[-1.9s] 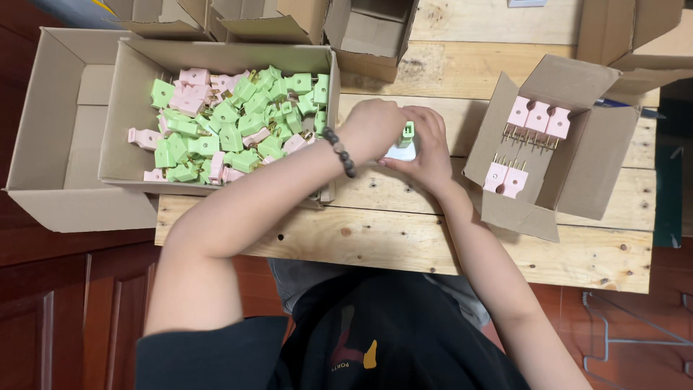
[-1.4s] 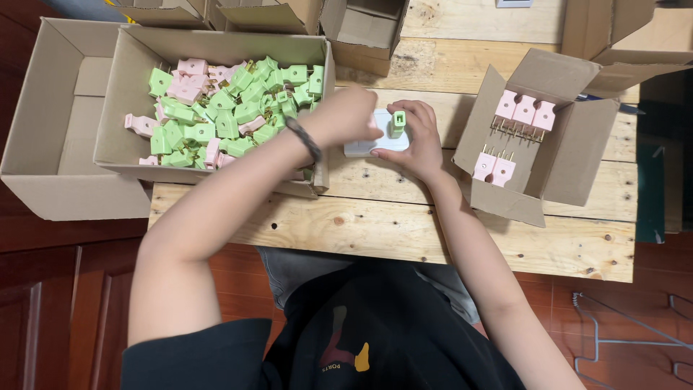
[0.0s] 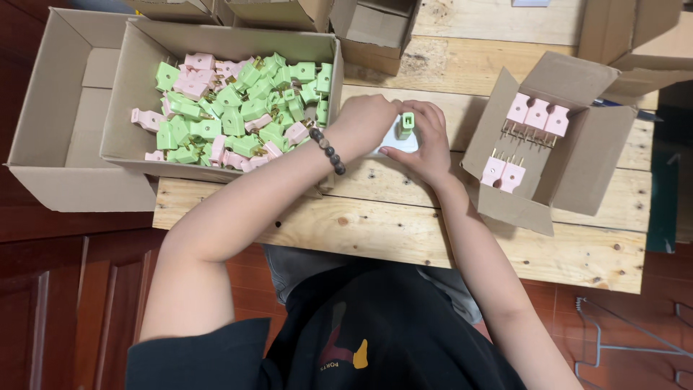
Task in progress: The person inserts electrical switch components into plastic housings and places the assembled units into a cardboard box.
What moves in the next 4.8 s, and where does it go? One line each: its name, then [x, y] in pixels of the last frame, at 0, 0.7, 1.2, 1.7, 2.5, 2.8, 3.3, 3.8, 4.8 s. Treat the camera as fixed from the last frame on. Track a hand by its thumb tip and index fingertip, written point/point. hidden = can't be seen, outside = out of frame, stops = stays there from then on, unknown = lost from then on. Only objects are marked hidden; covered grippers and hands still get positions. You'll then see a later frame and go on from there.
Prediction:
pink two-pin plug: hidden [397, 158] [502, 233] [557, 188] [532, 189] [522, 198] stops
pink two-pin plug: hidden hidden hidden hidden hidden hidden hidden [285, 124] [456, 165]
left hand: [383, 117]/[390, 112] [404, 180]/[398, 151] [420, 262]/[420, 232] [395, 235]/[398, 225] [379, 236]/[382, 226] [268, 147]/[271, 133] [302, 135]/[302, 141] [287, 132]/[293, 131] [448, 178]/[452, 144]
right hand: [379, 150]/[397, 108] [389, 168]/[440, 117] [499, 241]/[508, 228] [559, 177]/[564, 172] [535, 178]/[539, 152] [507, 220]/[539, 220] [468, 284]/[475, 242] [443, 283]/[448, 232] [462, 194]/[490, 169]

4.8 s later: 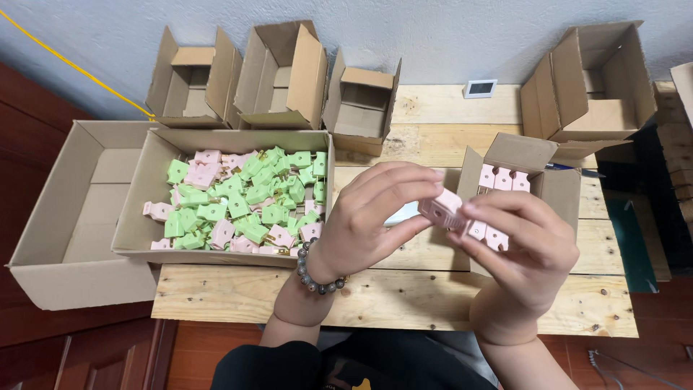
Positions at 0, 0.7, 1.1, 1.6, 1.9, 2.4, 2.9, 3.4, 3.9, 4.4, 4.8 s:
pink two-pin plug: [444, 209] [448, 222] [450, 217] [440, 222] [448, 227] [459, 218] [460, 225] [457, 221] [445, 230] [442, 223] [439, 230]
left hand: [440, 220]/[439, 192] [440, 235]/[433, 200] [438, 223]/[433, 199] [442, 248]/[434, 203] [456, 243]/[453, 213] [441, 232]/[435, 192] [443, 255]/[436, 201] [441, 232]/[442, 200] [451, 245]/[447, 207] [435, 228]/[443, 201] [437, 255]/[433, 213]
right hand: [453, 234]/[471, 210] [459, 247]/[471, 213] [460, 238]/[476, 206] [451, 220]/[449, 191] [440, 215]/[428, 192] [477, 227]/[492, 193] [484, 244]/[491, 212] [472, 229]/[487, 195] [456, 226]/[456, 195] [449, 234]/[468, 201] [468, 251]/[459, 211]

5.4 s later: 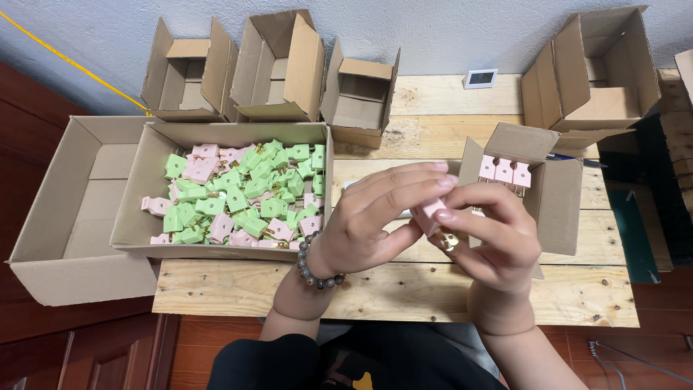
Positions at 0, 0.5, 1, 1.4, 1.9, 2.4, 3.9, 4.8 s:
pink two-pin plug: [432, 216] [444, 210] [451, 221] [449, 210] [438, 214] [360, 179] [373, 180] hidden
left hand: [428, 209]/[446, 188] [438, 232]/[430, 188] [450, 231]/[451, 216] [439, 227]/[444, 202] [434, 239]/[440, 187] [371, 190]/[360, 183] [355, 181]/[382, 180] [370, 190]/[372, 180]
right hand: [448, 229]/[444, 214] [475, 229]/[472, 183] [439, 218]/[437, 183] [460, 219]/[472, 178] [439, 234]/[465, 198] [352, 253]/[355, 221] [360, 250]/[357, 237] [360, 245]/[355, 231]

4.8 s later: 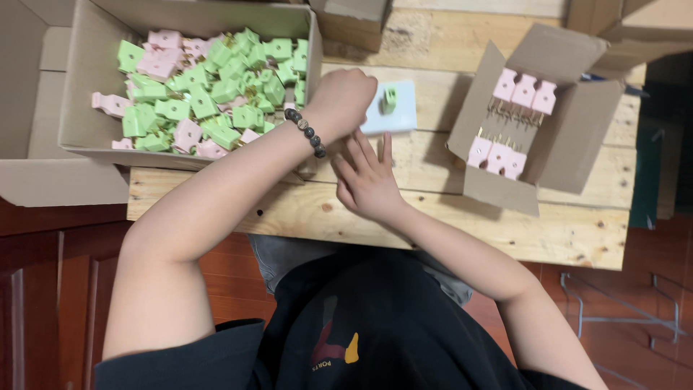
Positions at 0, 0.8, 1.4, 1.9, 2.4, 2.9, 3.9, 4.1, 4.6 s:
pink two-pin plug: hidden [398, 229] [545, 166] [524, 169] [507, 178] stops
pink two-pin plug: hidden hidden hidden hidden hidden hidden hidden [226, 68] [446, 184]
left hand: [357, 114]/[360, 102] [411, 242]/[413, 224] [401, 227]/[405, 209] [402, 224]/[405, 215] [397, 214]/[403, 195] [247, 84]/[250, 69] [221, 107]/[220, 103] [229, 94]/[223, 66] [419, 225]/[439, 161]
right hand: [340, 177]/[335, 161] [408, 234]/[415, 219] [553, 164]/[559, 144] [528, 166]/[523, 145] [590, 210]/[616, 197] [430, 234]/[501, 230] [417, 238]/[429, 226] [428, 230]/[438, 216] [454, 198]/[480, 141]

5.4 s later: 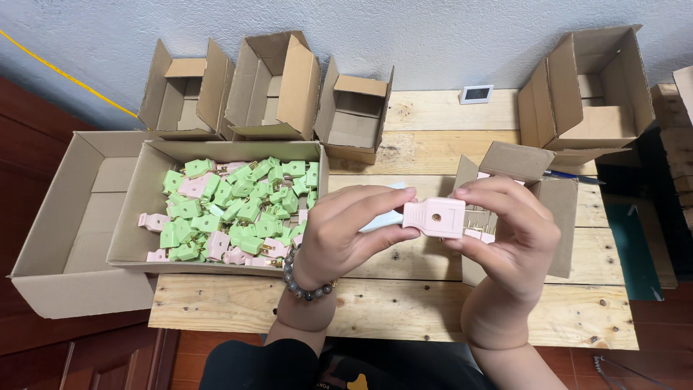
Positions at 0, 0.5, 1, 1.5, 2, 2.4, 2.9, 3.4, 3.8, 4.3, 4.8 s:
pink two-pin plug: [435, 218] [434, 220] [437, 223] [439, 230] [436, 224] [434, 232] [437, 237] [427, 239] [440, 238] [439, 232] [432, 232]
left hand: [412, 229]/[411, 193] [411, 215]/[417, 189] [419, 236]/[413, 202] [417, 246]/[410, 212] [418, 229]/[416, 201] [428, 248]/[424, 214] [438, 257]/[429, 215] [435, 253]/[418, 222] [439, 249]/[435, 226] [434, 261]/[414, 187] [419, 231]/[423, 199]
right hand: [445, 232]/[461, 194] [442, 247]/[459, 216] [446, 256]/[462, 206] [449, 259]/[464, 209] [444, 245]/[470, 207] [444, 246]/[451, 199] [448, 261]/[456, 208] [450, 250]/[464, 204] [460, 263]/[474, 223] [461, 261]/[463, 222] [445, 258]/[472, 226]

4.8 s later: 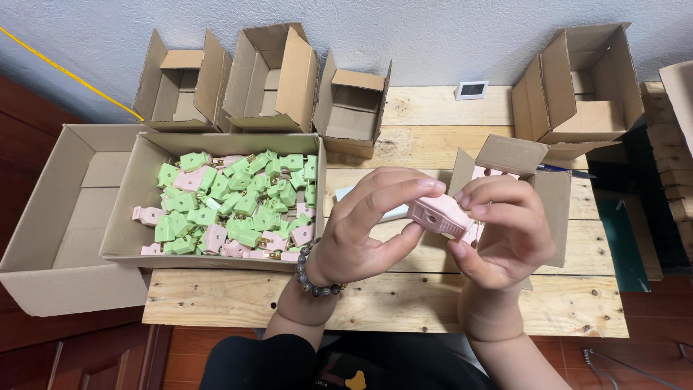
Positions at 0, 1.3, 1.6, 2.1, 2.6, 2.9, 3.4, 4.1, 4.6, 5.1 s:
pink two-pin plug: [439, 216] [446, 213] [443, 224] [459, 206] [469, 224] [461, 217] [455, 221] [457, 218] stops
left hand: [425, 214]/[433, 178] [440, 236]/[439, 214] [446, 241]/[441, 214] [440, 223]/[441, 200] [440, 229]/[441, 219] [439, 233]/[432, 189] [437, 252]/[425, 199] [437, 221]/[443, 186] [448, 231]/[450, 193] [447, 228]/[456, 192]
right hand: [450, 243]/[476, 211] [465, 210]/[462, 179] [462, 208]/[443, 186] [482, 206]/[494, 192] [489, 231]/[498, 209] [480, 239]/[509, 197] [468, 239]/[484, 202] [462, 234]/[494, 215] [464, 238]/[489, 210] [458, 239]/[487, 214]

